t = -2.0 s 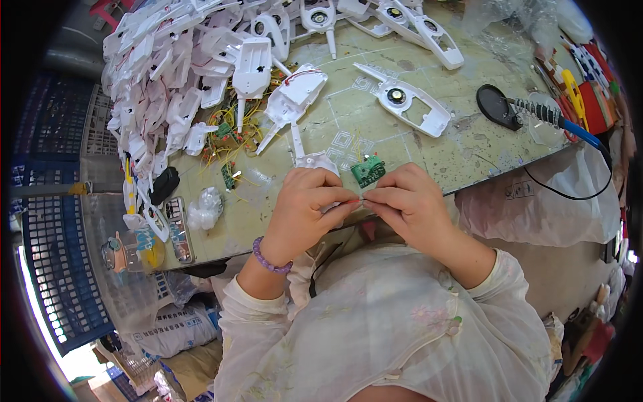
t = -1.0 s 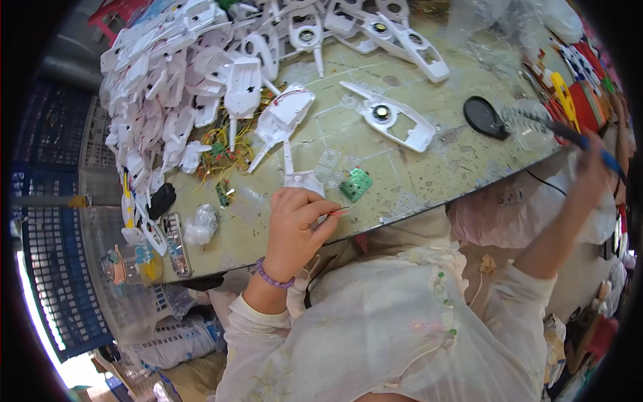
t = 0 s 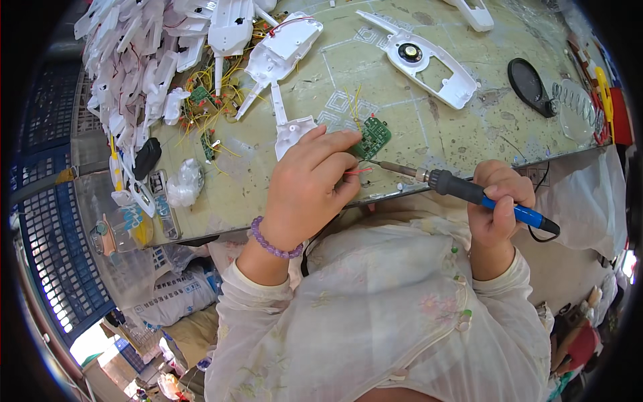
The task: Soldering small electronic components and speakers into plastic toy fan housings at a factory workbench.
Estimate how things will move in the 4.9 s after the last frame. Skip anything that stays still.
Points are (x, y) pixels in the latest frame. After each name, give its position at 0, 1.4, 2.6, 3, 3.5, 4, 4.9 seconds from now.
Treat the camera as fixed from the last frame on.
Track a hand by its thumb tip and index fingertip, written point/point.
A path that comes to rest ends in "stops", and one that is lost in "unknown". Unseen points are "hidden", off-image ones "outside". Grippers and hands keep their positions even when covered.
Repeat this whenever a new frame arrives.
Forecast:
blue and black soldering iron: (465, 190) (442, 196) (482, 190) (471, 183) (468, 177) (467, 176) (478, 178)
right hand: (504, 202)/(493, 191) (482, 237)/(476, 212) (509, 226)/(499, 203) (493, 224)/(485, 203) (484, 217)/(482, 199) (483, 213)/(481, 199) (487, 211)/(482, 198)

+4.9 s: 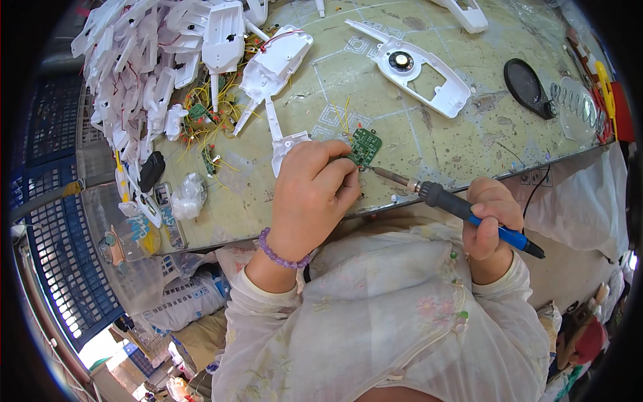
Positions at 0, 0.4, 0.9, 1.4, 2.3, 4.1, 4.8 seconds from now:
blue and black soldering iron: (454, 204) (469, 204) hidden hidden (626, 162) hidden (494, 178)
green circuit board with yellow wires: (364, 147) (363, 148) (364, 148) (365, 148) (313, 194) hidden hidden
white housing half with red wire: (287, 149) (287, 149) (287, 149) (287, 149) (294, 184) (276, 161) (276, 161)
left hand: (346, 174)/(348, 166) (348, 175)/(348, 167) (359, 172)/(358, 141) (367, 163)/(359, 126) (315, 213)/(293, 169) (358, 164)/(357, 158) (365, 145)/(359, 141)
right hand: (481, 222)/(477, 207) (504, 218)/(493, 204) unknown

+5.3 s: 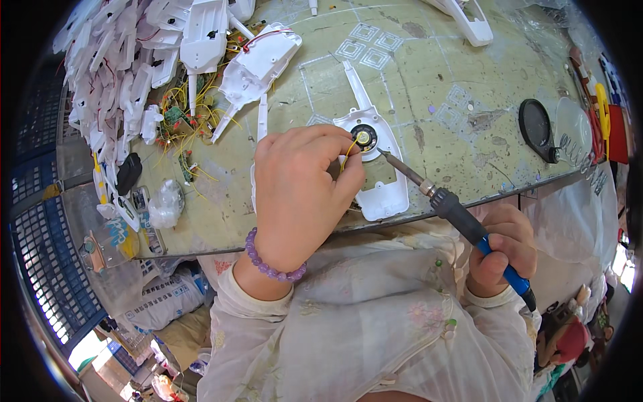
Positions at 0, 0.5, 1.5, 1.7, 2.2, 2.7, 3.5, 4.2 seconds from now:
blue and black soldering iron: (462, 219) (450, 216) (440, 235) (437, 245) (442, 248) (434, 245) (441, 276) (509, 225)
left hand: (349, 156)/(344, 153) (350, 158)/(347, 154) (349, 160)/(346, 156) (351, 159)/(348, 156) (351, 159)/(346, 159) (350, 159)/(346, 158) (352, 158)/(347, 157) (353, 169)/(343, 151)
right hand: (481, 270)/(497, 238) (463, 256)/(483, 233) (443, 259)/(455, 252) (445, 258)/(457, 254) (456, 264)/(474, 251) (449, 255)/(465, 248) (467, 230)/(482, 230) (525, 234)/(521, 222)

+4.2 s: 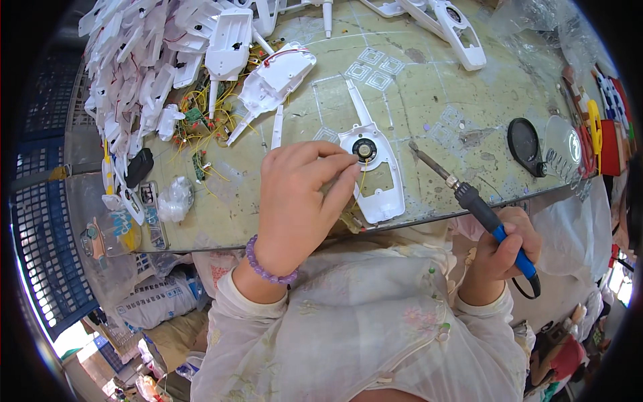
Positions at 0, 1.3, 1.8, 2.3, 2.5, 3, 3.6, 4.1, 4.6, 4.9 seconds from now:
blue and black soldering iron: (484, 213) (452, 216) (449, 212) (444, 214) (441, 215) (439, 216) (574, 219) (596, 206) (594, 227) (580, 291)
left hand: (355, 177)/(347, 161) (360, 167)/(354, 169) (357, 168)/(352, 172) (358, 167)/(352, 172) (359, 167)/(352, 172) (357, 167)/(352, 171) (354, 167)/(348, 168) (364, 186)/(341, 164) (367, 173)/(365, 167) (362, 167)/(357, 165)
right hand: (511, 238)/(508, 229) (479, 243)/(480, 229) (462, 242)/(476, 226) (457, 243)/(471, 226) (452, 243)/(465, 231) (450, 236)/(461, 233) (583, 268)/(583, 253) (616, 210)/(608, 210) (610, 247)/(607, 247) (598, 314)/(589, 324)

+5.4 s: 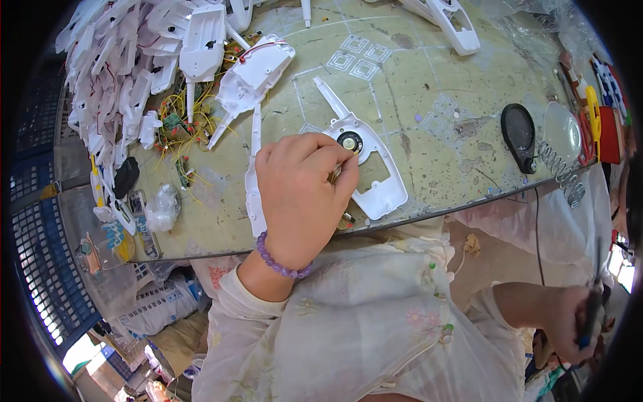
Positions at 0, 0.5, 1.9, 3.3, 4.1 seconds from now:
blue and black soldering iron: (593, 307) (467, 211) (452, 194) (452, 196) (602, 257)
right hand: (587, 354)/(583, 343) (486, 275)/(497, 241) (462, 233)/(476, 222) (476, 239)/(486, 226) (603, 245)/(605, 245)

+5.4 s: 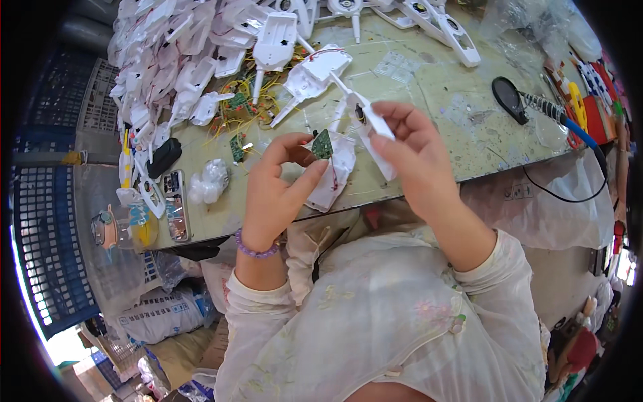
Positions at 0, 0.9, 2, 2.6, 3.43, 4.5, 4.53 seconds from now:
white housing half with speaker: (373, 131) (352, 154) hidden hidden hidden hidden hidden
white housing half with red wire: hidden hidden hidden (184, 85) (351, 182) (339, 160) (339, 159)
left hand: (322, 166)/(311, 140) (356, 172)/(333, 129) (303, 243)/(302, 230) (194, 97)/(196, 81) (313, 117)/(310, 99) (245, 146)/(269, 123) (263, 151)/(277, 125)
right hand: (372, 138)/(374, 106) (351, 232)/(341, 214) (437, 201)/(434, 191) (439, 153)/(437, 141) (377, 215)/(376, 160) (360, 196)/(358, 174) (357, 197)/(356, 172)

